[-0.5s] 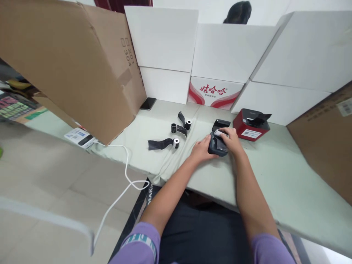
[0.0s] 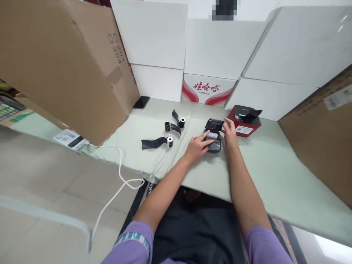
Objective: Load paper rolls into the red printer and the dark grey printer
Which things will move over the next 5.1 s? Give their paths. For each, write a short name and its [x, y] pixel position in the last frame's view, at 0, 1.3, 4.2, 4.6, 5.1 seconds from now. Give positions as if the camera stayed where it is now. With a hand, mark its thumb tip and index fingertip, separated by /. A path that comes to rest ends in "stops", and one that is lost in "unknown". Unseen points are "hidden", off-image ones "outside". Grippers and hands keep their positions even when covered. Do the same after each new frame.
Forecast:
dark grey printer: [213, 139] [219, 138] [256, 150] stops
red printer: [244, 122] [244, 122] [208, 137] stops
left hand: [208, 146]/[214, 141] [197, 140]/[193, 122] [200, 126]/[202, 123] [206, 120]/[202, 124] [209, 125]/[209, 129]
right hand: [222, 124]/[223, 120] [211, 146]/[218, 135] unknown

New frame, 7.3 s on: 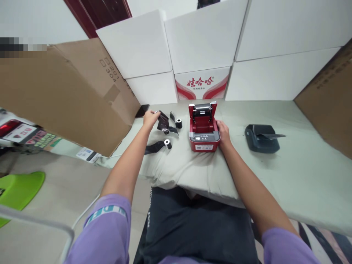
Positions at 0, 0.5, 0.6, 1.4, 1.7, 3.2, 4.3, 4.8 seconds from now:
black paper roll: [168, 144] [168, 144] [168, 144] [167, 145] [168, 148] [201, 123] [207, 130] [213, 133]
left hand: [159, 114]/[157, 115] [167, 117]/[164, 116] [166, 118]/[164, 116] [171, 140]/[171, 135] [168, 147]/[171, 140] [200, 123]/[199, 124] [212, 124]/[205, 125] [208, 134]/[207, 131]

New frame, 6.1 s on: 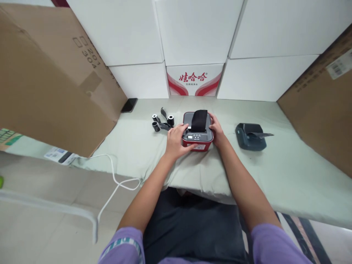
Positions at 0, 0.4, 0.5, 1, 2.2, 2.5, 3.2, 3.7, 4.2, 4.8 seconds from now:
dark grey printer: [251, 137] [251, 137] [251, 137] [251, 137] [195, 138] stops
red printer: [197, 131] [196, 132] [199, 129] [231, 105] [234, 110] stops
left hand: [198, 145]/[188, 126] [199, 147]/[184, 123] [202, 146]/[188, 120] [234, 119]/[222, 98] [191, 153]/[189, 129] [192, 154]/[187, 132] stops
right hand: [207, 124]/[205, 113] [209, 126]/[204, 123] [212, 126]/[205, 123] [240, 102]/[236, 100] [205, 130]/[202, 126] [203, 133]/[205, 127] [205, 130]/[206, 124] [209, 132]/[205, 129] [209, 128]/[207, 123] [209, 127]/[205, 125]

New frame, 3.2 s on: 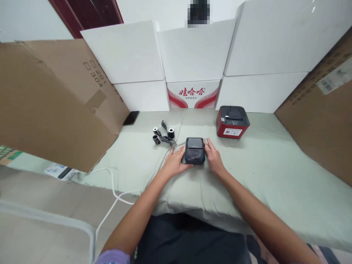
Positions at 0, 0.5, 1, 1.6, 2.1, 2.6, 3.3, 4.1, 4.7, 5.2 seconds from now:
dark grey printer: [195, 150] [195, 150] [196, 150] [196, 150] [196, 150] [196, 150] [190, 151] [200, 146] [199, 146] [200, 143]
white paper roll with black tail: hidden hidden [197, 145] [197, 145] [196, 145] [196, 145] [178, 113] [178, 117] [177, 126] [176, 128]
left hand: [193, 166]/[189, 146] [193, 166]/[190, 145] [194, 166]/[190, 146] [193, 166]/[190, 145] [193, 166]/[190, 145] [193, 165]/[189, 145] [193, 166]/[189, 145] [188, 165]/[189, 149] [188, 164]/[190, 153] [191, 165]/[190, 146]
right hand: [205, 144]/[205, 137] [209, 145]/[204, 142] [209, 141]/[206, 136] [208, 140]/[205, 137] [201, 144]/[198, 144] [197, 146]/[198, 143] [176, 115]/[177, 111] [178, 119]/[179, 114] [177, 127]/[178, 125] [172, 132]/[171, 127]

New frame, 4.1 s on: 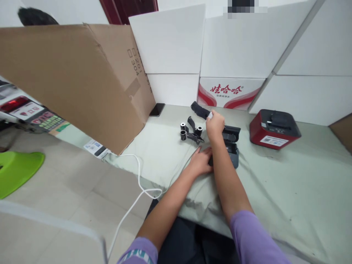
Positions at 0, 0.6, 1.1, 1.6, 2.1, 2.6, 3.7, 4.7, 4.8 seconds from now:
dark grey printer: [232, 150] [230, 151] [232, 147] [225, 155] [230, 157] [228, 154] [229, 154] [226, 156] [225, 156]
white paper roll with black tail: [210, 116] [205, 125] [205, 126] stops
black paper roll: [199, 131] [199, 131] [200, 130] [204, 121] [226, 143] [225, 143] [226, 142] hidden hidden
left hand: [214, 167]/[217, 151] [214, 166]/[217, 155] [217, 168]/[219, 148] [222, 170]/[218, 146] [217, 168]/[219, 147] [212, 156]/[220, 157] [216, 159]/[225, 157] [215, 149]/[217, 143] [218, 149]/[217, 141]
right hand: [209, 118]/[211, 112] [206, 126]/[205, 124] [201, 130]/[199, 125] [207, 116]/[203, 114] [223, 138]/[215, 134] [228, 145]/[220, 138] [228, 141]/[218, 137] [234, 148]/[229, 140] [234, 149]/[229, 140]

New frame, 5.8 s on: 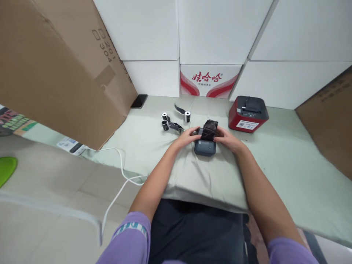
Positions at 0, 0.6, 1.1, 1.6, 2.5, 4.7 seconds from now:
dark grey printer: [205, 143] [206, 142] [206, 144] [262, 151] [259, 146] [259, 146]
red printer: [248, 114] [248, 114] [248, 114] [248, 114] [248, 114] [204, 143]
left hand: [201, 136]/[201, 127] [202, 141]/[201, 126] [196, 138]/[201, 124] [199, 138]/[202, 126] [207, 129]/[206, 122] [190, 144]/[190, 123]
right hand: [211, 139]/[206, 126] [208, 139]/[207, 129] [193, 138]/[206, 129] [245, 142]/[256, 135] [260, 116]/[261, 118] [221, 122]/[211, 124]

